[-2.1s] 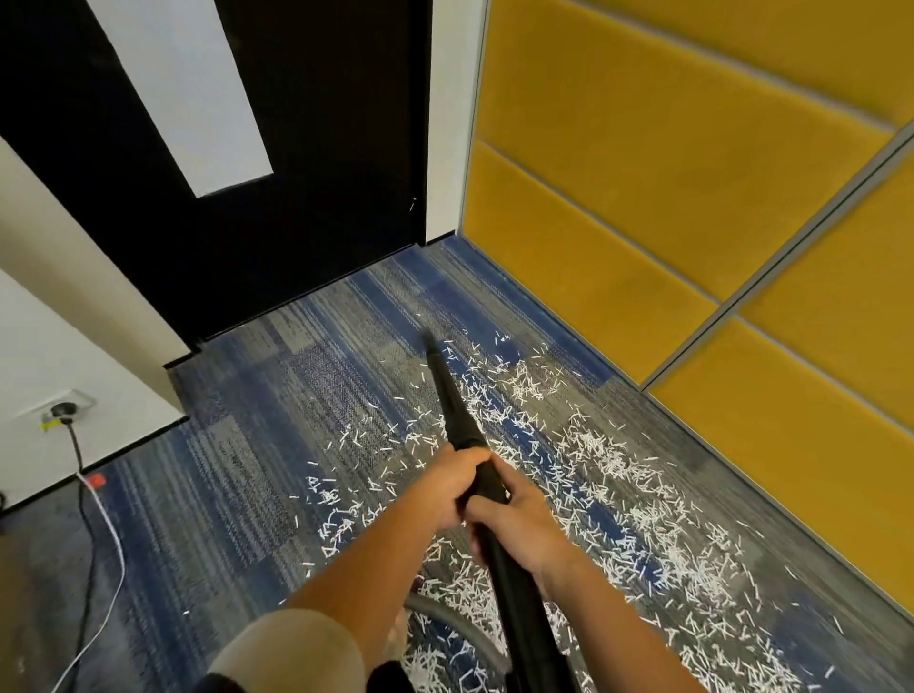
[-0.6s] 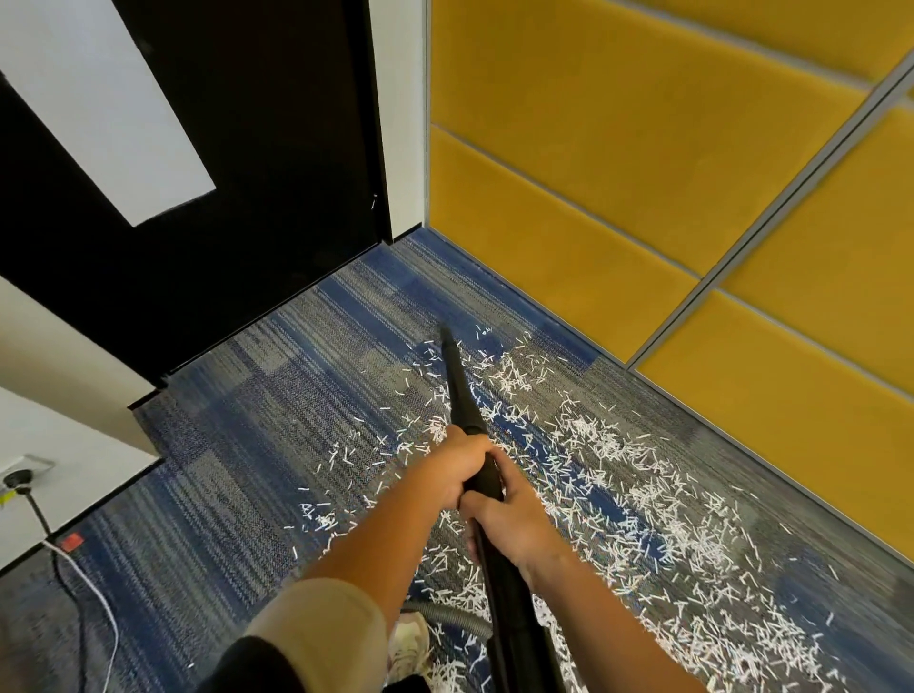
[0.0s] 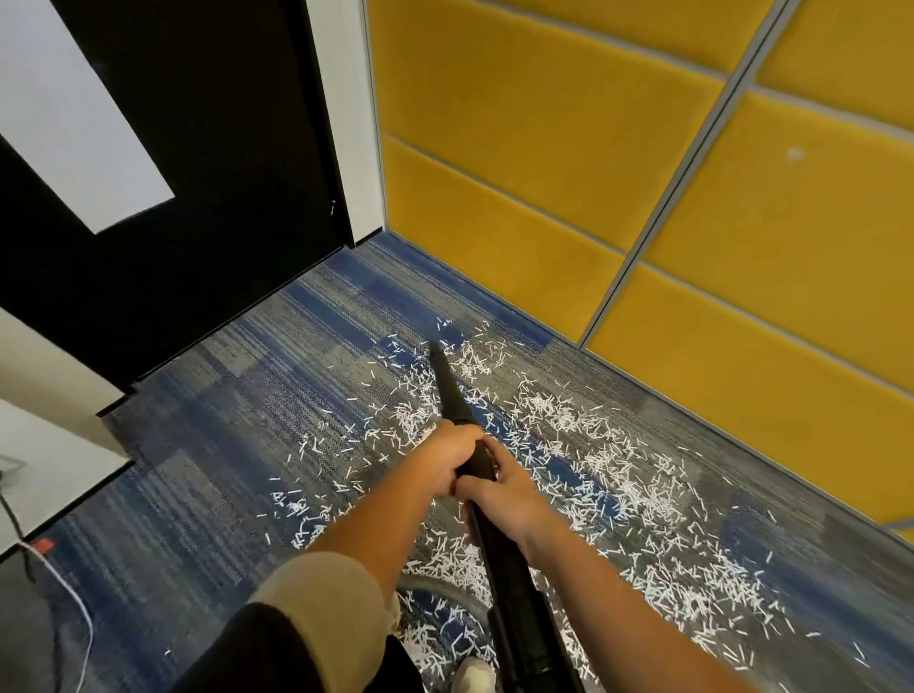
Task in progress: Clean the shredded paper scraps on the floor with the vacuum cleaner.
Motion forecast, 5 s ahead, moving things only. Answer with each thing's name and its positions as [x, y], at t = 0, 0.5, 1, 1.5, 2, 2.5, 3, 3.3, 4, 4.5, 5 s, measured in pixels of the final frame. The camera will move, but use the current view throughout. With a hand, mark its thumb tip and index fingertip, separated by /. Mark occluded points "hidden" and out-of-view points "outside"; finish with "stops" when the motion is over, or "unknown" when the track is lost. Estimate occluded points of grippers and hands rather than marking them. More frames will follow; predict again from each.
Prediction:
black vacuum wand with grey hose: [480, 469] [505, 442] [508, 434] [510, 439] [511, 435] [523, 440] [510, 432] [516, 422] [529, 400] [628, 382] [674, 375]
left hand: [478, 433]/[467, 436] [506, 406]/[492, 410] [510, 401]/[501, 403] [510, 405]/[489, 401] [512, 405]/[492, 400] [521, 408]/[499, 402] [510, 400]/[490, 396] [517, 394]/[510, 396] [521, 382]/[522, 384] [629, 351]/[599, 366] [637, 341]/[631, 350]
right hand: [454, 494]/[458, 450] [484, 458]/[486, 420] [487, 448]/[486, 409] [490, 457]/[489, 411] [493, 453]/[491, 412] [506, 458]/[508, 412] [497, 454]/[492, 408] [501, 440]/[498, 394] [513, 420]/[505, 385] [619, 399]/[608, 381] [680, 376]/[664, 358]

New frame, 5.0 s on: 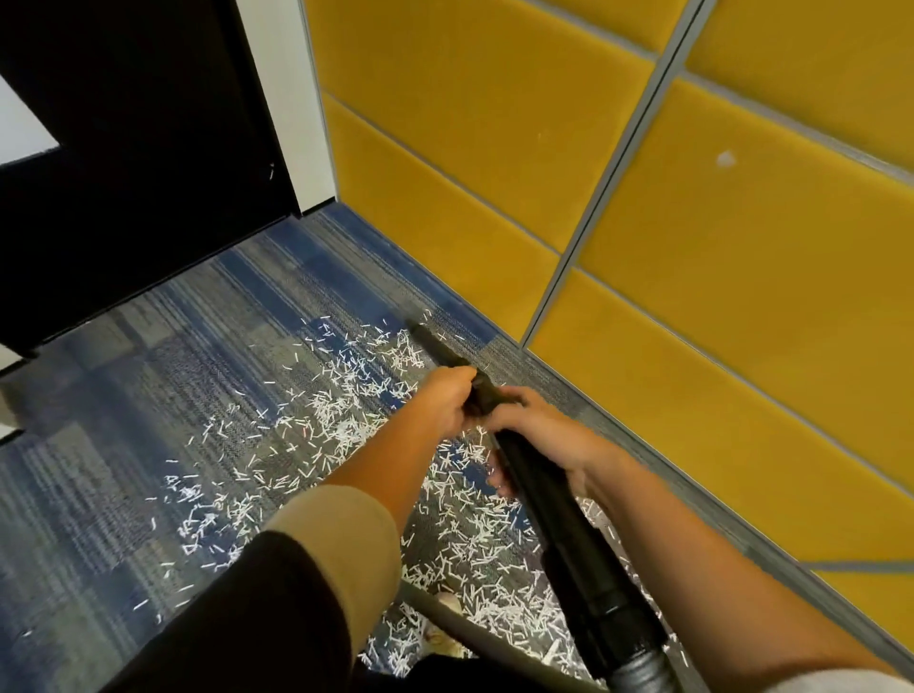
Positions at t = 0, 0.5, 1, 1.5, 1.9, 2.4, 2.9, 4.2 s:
black vacuum wand with grey hose: [500, 421] [510, 411] [503, 416] [442, 449] [419, 458] [403, 438] [388, 432] [357, 449]
left hand: [477, 373]/[478, 380] [495, 377]/[497, 382] [489, 382]/[490, 387] [425, 401]/[426, 418] [401, 414]/[393, 416] [385, 396]/[384, 396] [373, 403]/[373, 398] [344, 424]/[336, 416]
right hand: [476, 432]/[481, 403] [489, 439]/[486, 407] [482, 445]/[476, 415] [420, 485]/[410, 442] [397, 500]/[383, 459] [380, 475]/[367, 441] [367, 468]/[354, 428] [339, 490]/[317, 449]

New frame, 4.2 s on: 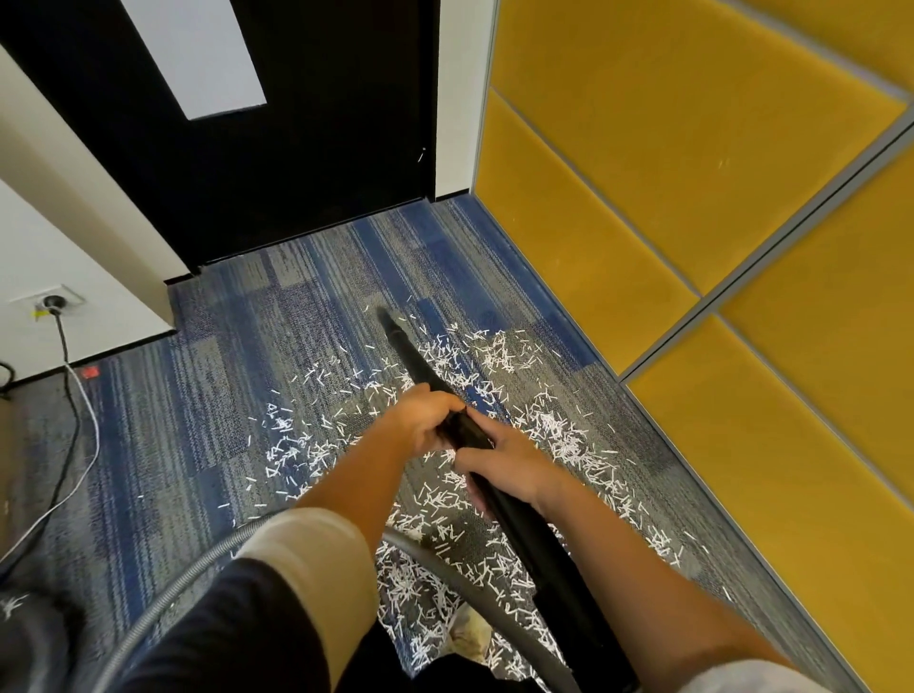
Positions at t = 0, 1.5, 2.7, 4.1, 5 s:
black vacuum wand with grey hose: [471, 439] [463, 443] [463, 441] [481, 435] [433, 458]
left hand: [461, 410]/[451, 400] [455, 416]/[443, 400] [443, 447]/[448, 446] [486, 420]/[460, 397] [435, 441]/[416, 421]
right hand: [455, 474]/[443, 427] [445, 479]/[430, 425] [442, 433]/[440, 417] [466, 430]/[455, 409] [422, 460]/[409, 432]

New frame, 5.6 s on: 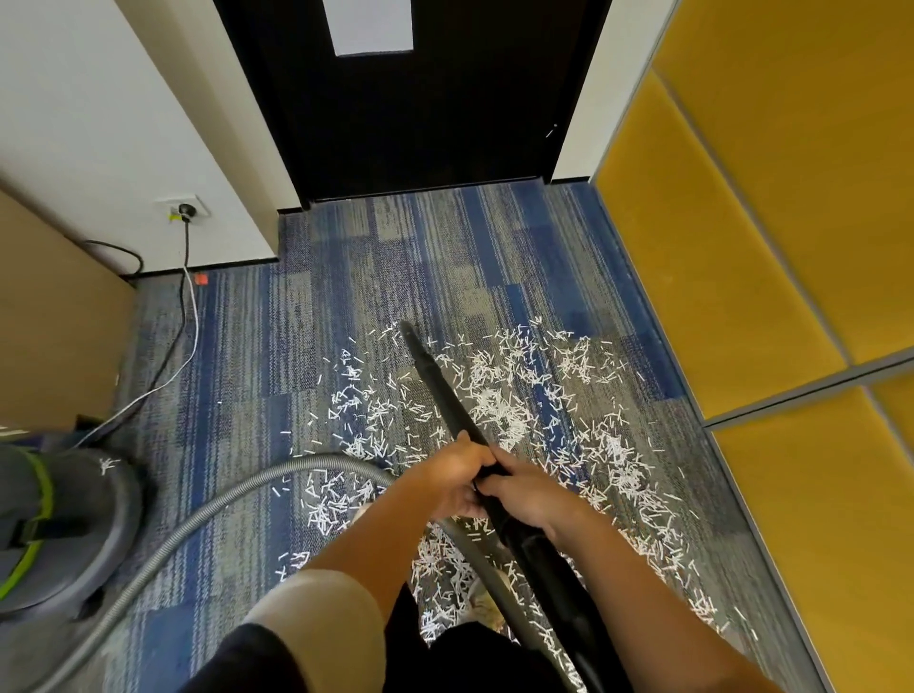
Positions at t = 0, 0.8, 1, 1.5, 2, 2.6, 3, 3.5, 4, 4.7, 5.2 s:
black vacuum wand with grey hose: [491, 481] [455, 509] [437, 517] [424, 545] [286, 632] [294, 664] [272, 641] [238, 645] [261, 610] [316, 612] [342, 588]
left hand: [493, 466]/[501, 455] [460, 497]/[460, 490] [445, 502]/[456, 510] [431, 525]/[434, 535] [302, 610]/[327, 625] [311, 648]/[329, 652] [285, 614]/[283, 609] [253, 620]/[251, 635] [258, 591]/[277, 576] [324, 600]/[318, 598] [349, 567]/[356, 558]
right hand: [478, 479]/[466, 446] [446, 520]/[432, 480] [430, 531]/[415, 498] [416, 561]/[401, 524] [271, 656]/[268, 601] [278, 680]/[279, 628] [257, 644]/[257, 599] [221, 652]/[234, 596] [232, 626]/[247, 571] [303, 611]/[323, 560] [300, 623]/[314, 565]

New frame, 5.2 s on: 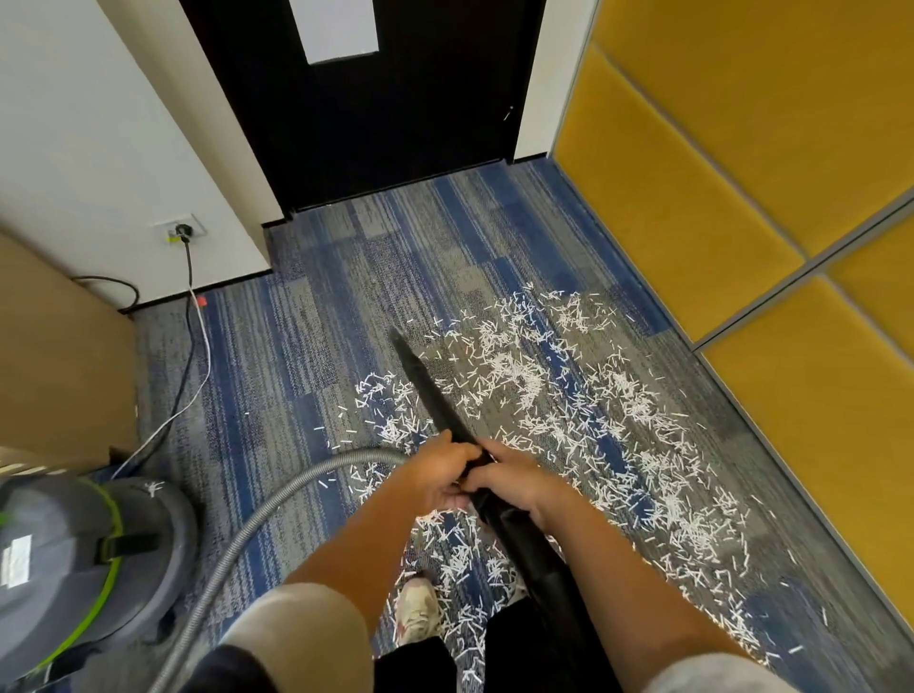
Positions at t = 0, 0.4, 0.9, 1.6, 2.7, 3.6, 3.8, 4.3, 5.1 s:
black vacuum wand with grey hose: [477, 467] [518, 448] [527, 469] [540, 506] [591, 437] [647, 406] [640, 404] [655, 398] [669, 367]
left hand: [477, 453]/[476, 451] [523, 435]/[524, 434] [533, 461]/[530, 465] [547, 493]/[540, 482] [606, 426]/[591, 416] [657, 399]/[647, 393] [650, 396]/[641, 392] [662, 388]/[658, 379] [674, 352]/[663, 345]
right hand: [459, 490]/[451, 453] [504, 463]/[495, 421] [514, 492]/[504, 463] [529, 527]/[516, 492] [584, 451]/[570, 415] [641, 419]/[625, 384] [630, 416]/[613, 388] [647, 408]/[631, 378] [662, 366]/[643, 343]

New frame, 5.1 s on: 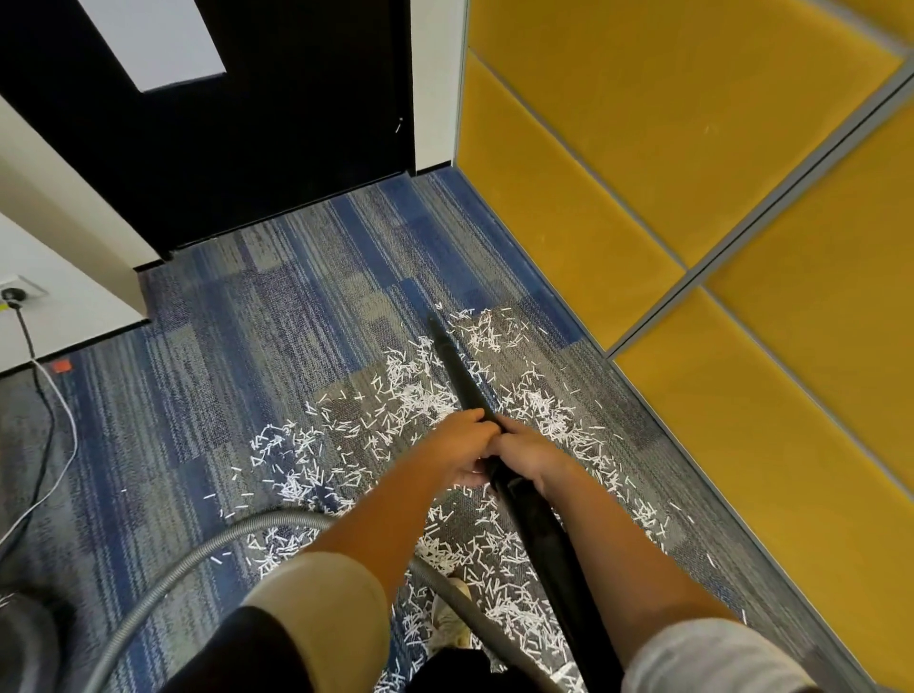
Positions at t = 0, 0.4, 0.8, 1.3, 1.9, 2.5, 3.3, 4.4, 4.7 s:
black vacuum wand with grey hose: [496, 446] [516, 439] [487, 444] [554, 456] [578, 473] [597, 510] [581, 552] [524, 514] [539, 533]
left hand: [496, 431]/[495, 416] [513, 430]/[522, 415] [485, 430]/[492, 420] [549, 444]/[557, 426] [574, 460]/[595, 452] [598, 497]/[624, 487] [591, 552]/[605, 529] [532, 508]/[548, 485] [548, 529]/[551, 495]
right hand: [482, 451]/[472, 417] [502, 444]/[492, 416] [476, 446]/[465, 418] [536, 459]/[538, 431] [562, 475]/[558, 439] [589, 512]/[578, 473] [574, 560]/[572, 506] [508, 531]/[502, 483] [524, 553]/[523, 496]

